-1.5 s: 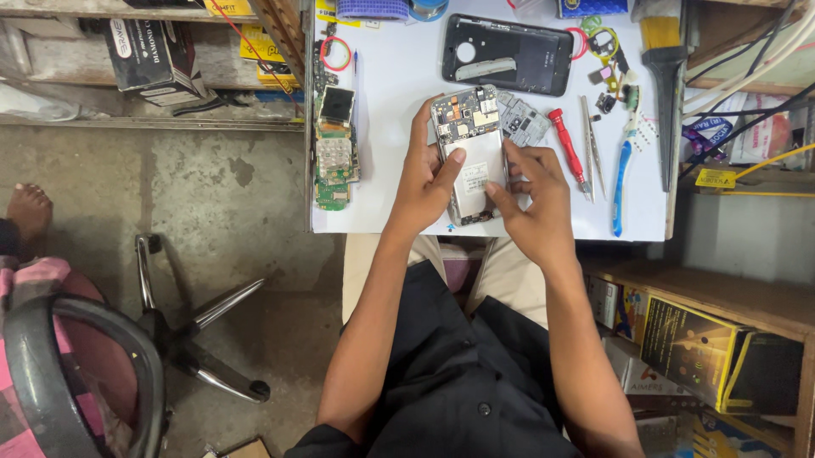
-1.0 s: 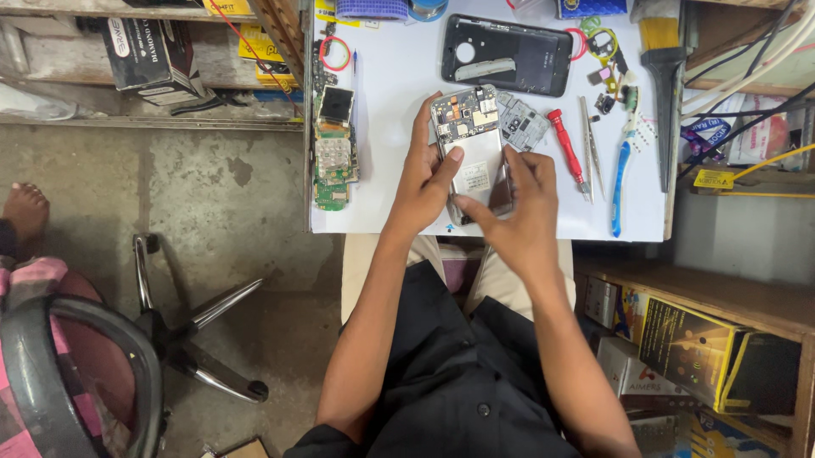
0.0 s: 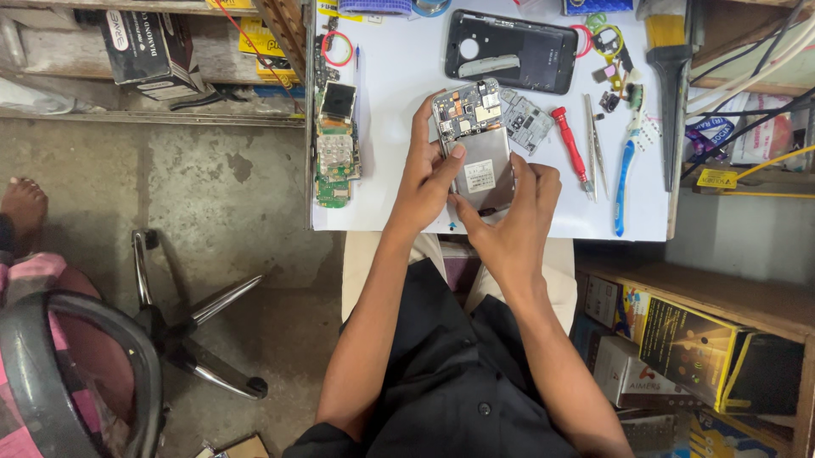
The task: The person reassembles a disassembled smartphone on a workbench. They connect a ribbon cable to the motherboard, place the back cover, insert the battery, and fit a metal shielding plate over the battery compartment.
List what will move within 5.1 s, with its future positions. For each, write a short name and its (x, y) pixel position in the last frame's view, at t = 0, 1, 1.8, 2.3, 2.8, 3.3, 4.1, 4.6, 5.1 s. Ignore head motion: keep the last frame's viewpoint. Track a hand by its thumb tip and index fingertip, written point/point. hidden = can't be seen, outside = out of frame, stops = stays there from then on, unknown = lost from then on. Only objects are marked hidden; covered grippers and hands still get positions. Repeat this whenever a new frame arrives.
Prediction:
silver metal plate with white label: (481, 169) (477, 168) (498, 184) (530, 179) (510, 173) (505, 164) (496, 160) (494, 159) (489, 157)
left hand: (463, 149)/(439, 92) (458, 148)/(436, 91) (436, 127)/(440, 89) (450, 136)/(440, 94) (482, 163)/(438, 87) (479, 162)/(433, 89) (470, 160)/(431, 93) (470, 155)/(430, 88) (470, 150)/(428, 91)
right hand: (459, 202)/(515, 157) (499, 188)/(508, 163) (534, 180)/(534, 173) (536, 167)/(543, 132) (509, 156)/(545, 98) (516, 166)/(565, 140) (473, 183)/(520, 140) (464, 196)/(525, 138) (465, 196)/(523, 143)

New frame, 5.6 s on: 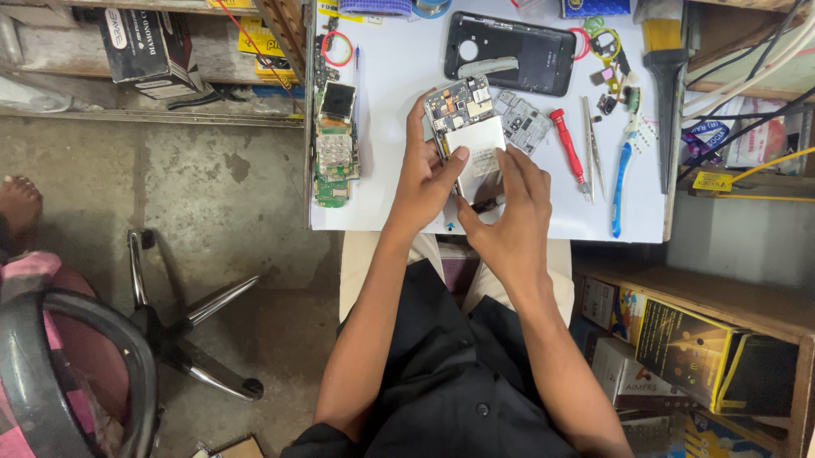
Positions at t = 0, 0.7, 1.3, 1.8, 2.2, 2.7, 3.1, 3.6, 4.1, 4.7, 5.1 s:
right hand: (464, 202)/(502, 152) (463, 207)/(491, 161) (465, 204)/(499, 160) (470, 205)/(501, 164) (467, 206)/(495, 166) (466, 207)/(489, 170) (465, 207)/(487, 169) (464, 205)/(489, 170) (465, 204)/(492, 167) stops

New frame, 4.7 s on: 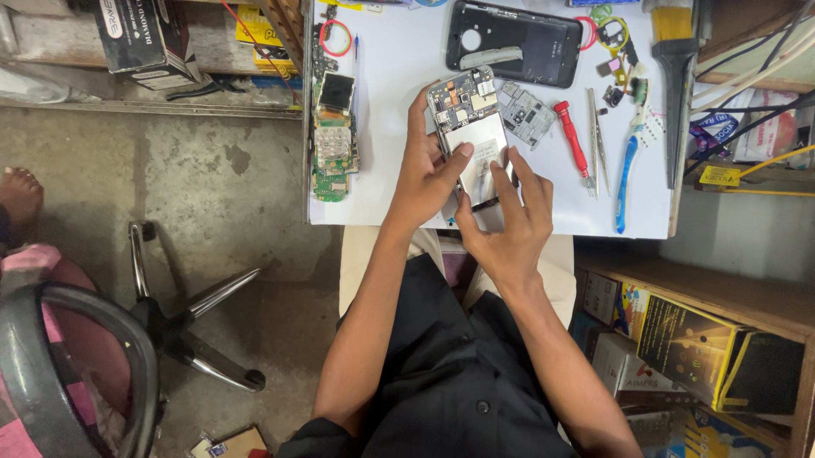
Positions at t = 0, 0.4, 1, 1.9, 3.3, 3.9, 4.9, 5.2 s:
right hand: (468, 197)/(495, 164) (470, 196)/(498, 165) (474, 198)/(500, 169) (468, 196)/(493, 167) (467, 194)/(486, 171) (499, 149)/(511, 149) (485, 184)/(491, 161) (480, 192)/(497, 158)

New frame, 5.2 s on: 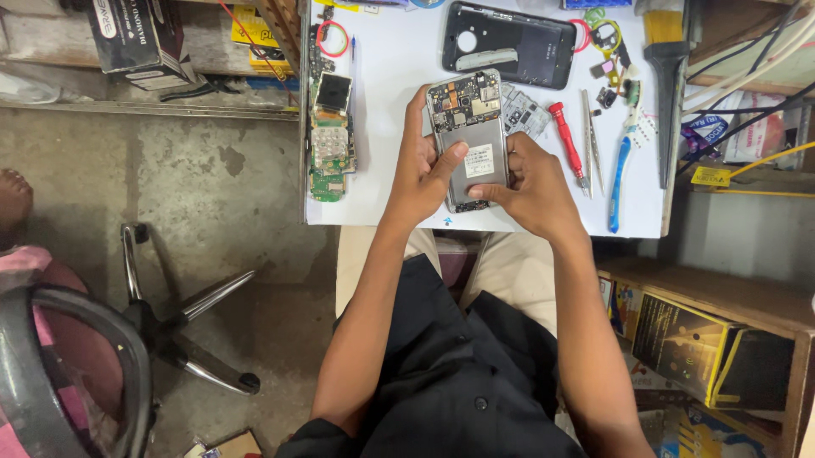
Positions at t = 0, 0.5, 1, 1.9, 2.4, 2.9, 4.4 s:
opened smartphone body: (470, 140) (472, 141) (471, 140) (471, 141) (443, 140) (443, 153) (456, 159)
silver metal plate with white label: (474, 162) (476, 161) (475, 161) (476, 161) (454, 157) (458, 165) (470, 167)
left hand: (467, 145)/(433, 83) (469, 143)/(436, 81) (469, 148)/(435, 74) (469, 146)/(433, 81) (440, 141)/(388, 95) (442, 162)/(396, 126) (455, 185)/(450, 162)
right hand: (476, 192)/(493, 159) (486, 183)/(487, 160) (484, 182)/(487, 156) (546, 70)/(547, 23) (484, 145)/(509, 97) (460, 208)/(482, 142) (521, 139)/(547, 97)

